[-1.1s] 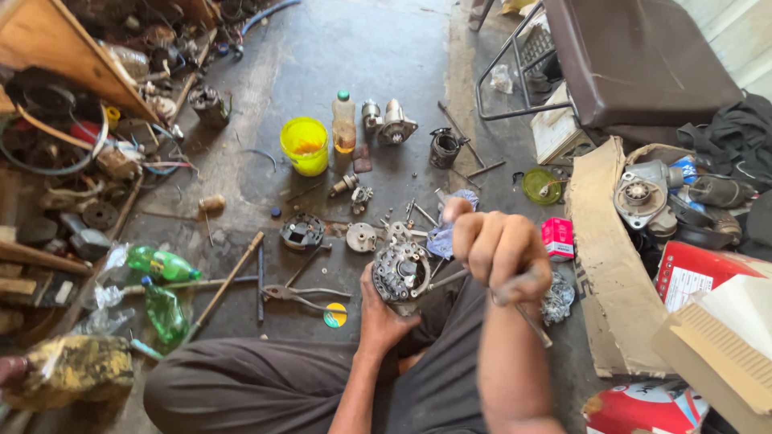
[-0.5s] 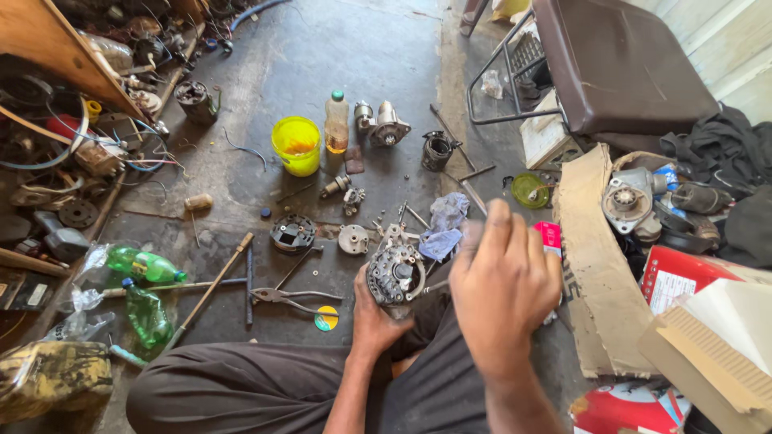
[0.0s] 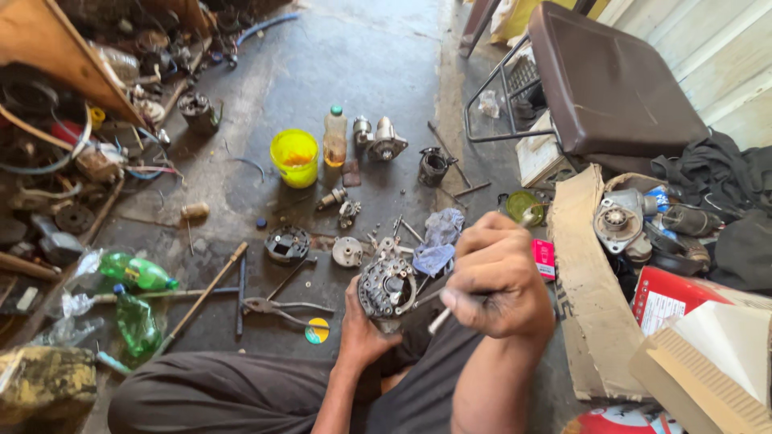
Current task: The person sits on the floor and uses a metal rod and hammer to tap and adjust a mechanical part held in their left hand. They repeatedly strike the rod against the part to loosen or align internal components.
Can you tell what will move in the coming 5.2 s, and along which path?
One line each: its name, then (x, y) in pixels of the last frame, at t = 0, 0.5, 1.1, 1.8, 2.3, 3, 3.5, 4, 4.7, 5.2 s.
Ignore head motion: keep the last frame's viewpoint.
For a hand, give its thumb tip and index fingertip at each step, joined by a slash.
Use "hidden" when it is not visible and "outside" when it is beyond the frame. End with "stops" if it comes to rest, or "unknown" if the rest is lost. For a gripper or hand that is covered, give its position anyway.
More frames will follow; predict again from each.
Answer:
metal T-handle socket wrench: (456, 295) (458, 288) (469, 260) (459, 277) (449, 270) (468, 282) (449, 293) (446, 287) (446, 287) (446, 273)
left hand: (399, 330)/(358, 274) (400, 330)/(358, 275) (402, 323)/(360, 273) (399, 332)/(362, 273) (397, 336)/(356, 277) (400, 334)/(357, 276) (400, 333)/(356, 275) (399, 334)/(354, 278) (399, 329)/(348, 278) (428, 313)/(434, 283)
right hand: (449, 297)/(463, 295) (510, 357)/(488, 322) (489, 237)/(494, 223) (459, 295)/(459, 270) (488, 266)/(456, 287) (433, 254)/(459, 260) (435, 270)/(470, 279) (504, 280)/(466, 276) (413, 271)/(437, 258) (470, 229)/(443, 250)

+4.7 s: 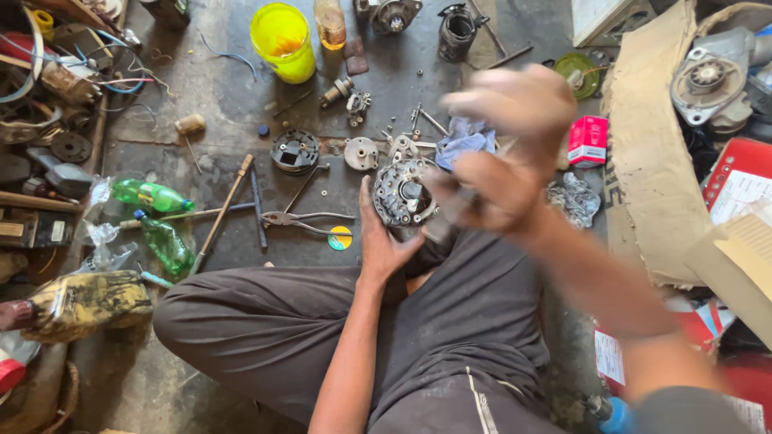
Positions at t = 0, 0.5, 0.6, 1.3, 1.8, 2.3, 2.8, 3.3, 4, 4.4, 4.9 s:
metal T-handle socket wrench: (464, 187) (469, 165) (479, 161) (479, 187) (474, 183) (485, 182) (455, 153) (303, 182) (205, 225) (235, 217) (363, 219)
long steel bolt: hidden hidden hidden hidden hidden hidden hidden (445, 191) (480, 186) (498, 193) (443, 225)
left hand: (423, 227)/(362, 178) (450, 212)/(456, 177) (450, 200)/(461, 178) (464, 203)/(449, 178) (462, 205)/(451, 194) (461, 218)/(472, 182) (471, 183)/(444, 161) (373, 199)/(380, 195) (220, 223)/(242, 233) (273, 220)/(284, 228) (422, 245)/(421, 232)
right hand: (419, 170)/(453, 149) (500, 105)/(465, 136) (506, 122)/(488, 116) (533, 160)/(486, 176) (527, 164)/(528, 145) (525, 177)/(518, 151) (489, 189)/(492, 149) (436, 225)/(442, 208) (495, 187)/(496, 176) (524, 195)/(513, 181) (460, 235)/(451, 215)

